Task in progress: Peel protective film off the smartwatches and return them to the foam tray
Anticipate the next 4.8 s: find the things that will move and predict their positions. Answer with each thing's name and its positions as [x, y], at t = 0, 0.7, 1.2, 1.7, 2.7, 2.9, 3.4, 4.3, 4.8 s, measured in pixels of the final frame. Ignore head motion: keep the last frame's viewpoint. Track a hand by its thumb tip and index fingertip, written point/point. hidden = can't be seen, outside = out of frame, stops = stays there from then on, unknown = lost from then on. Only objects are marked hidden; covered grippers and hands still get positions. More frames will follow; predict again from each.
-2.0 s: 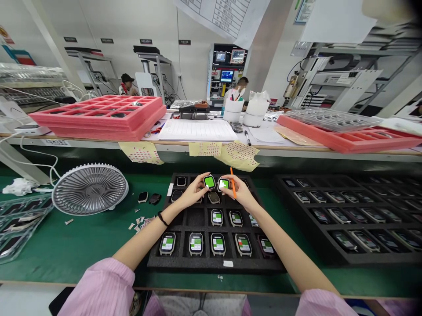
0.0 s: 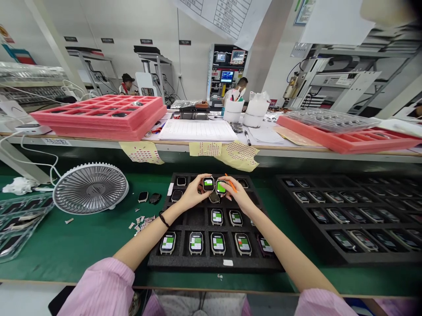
orange stick tool: [231, 184] [233, 184] [230, 186] [228, 187] [229, 191] [228, 191] [246, 191] stops
silver smartwatch: [208, 184] [207, 182] [213, 189] [211, 191] [212, 194] [211, 193] [209, 187] stops
left hand: [212, 192]/[212, 177] [211, 189]/[209, 175] [217, 198]/[217, 183] [216, 199]/[217, 185] [216, 200]/[221, 186] [216, 200]/[220, 185] [214, 195]/[214, 179] stops
right hand: [220, 184]/[219, 180] [220, 184]/[220, 179] [219, 184]/[215, 182] [217, 191]/[212, 181] [217, 197]/[214, 187] [217, 193]/[213, 185] [247, 179]/[231, 191] stops

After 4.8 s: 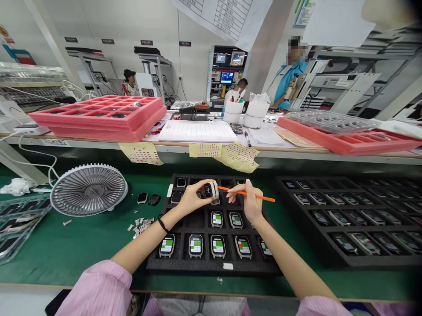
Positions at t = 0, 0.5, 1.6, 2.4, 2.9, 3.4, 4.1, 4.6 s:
orange stick tool: [247, 193] [245, 193] [233, 188] [236, 187] [236, 186] [256, 186] [264, 195] [258, 208]
silver smartwatch: [209, 190] [210, 190] [212, 189] [209, 185] [208, 184] [214, 189] [230, 194] [230, 196]
silver smartwatch: [215, 190] [216, 189] [220, 188] [222, 187] [224, 188] [243, 186] [248, 198] [248, 197]
left hand: [213, 197]/[214, 181] [214, 198]/[215, 181] [219, 199]/[217, 182] [214, 192]/[209, 177] [213, 192]/[209, 177] [216, 188]/[215, 185] [233, 199]/[235, 197] [237, 196]/[237, 199]
right hand: [248, 181]/[229, 193] [245, 182]/[228, 194] [217, 191]/[230, 192] [224, 184]/[234, 190] [226, 182]/[234, 189] [242, 182]/[252, 188] [254, 189]/[260, 197] [245, 198]/[247, 211]

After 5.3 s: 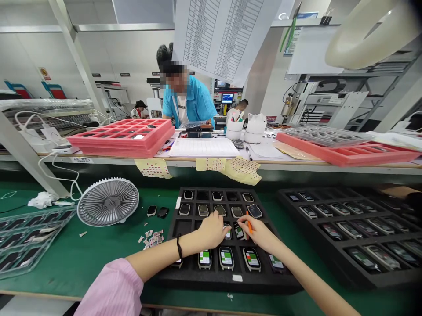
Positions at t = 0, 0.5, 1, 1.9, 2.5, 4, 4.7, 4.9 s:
orange stick tool: [249, 224] [247, 219] [247, 194] hidden hidden hidden [237, 195] [237, 194]
silver smartwatch: [227, 232] [228, 227] [227, 229] [217, 196] stops
silver smartwatch: [239, 232] [242, 226] [236, 198] [231, 194] [231, 193] [229, 195] stops
left hand: [230, 228]/[221, 222] [233, 231]/[230, 224] [228, 241]/[232, 226] [223, 205]/[220, 190] [223, 205]/[218, 194] [216, 192]/[219, 191] [219, 196]/[219, 191] [216, 193]/[219, 190]
right hand: [240, 222]/[238, 225] [242, 217]/[237, 220] [237, 191]/[233, 193] [233, 190]/[231, 189] [233, 191]/[230, 190] [230, 193]/[227, 191] [228, 196]/[226, 191] [228, 196]/[226, 191]

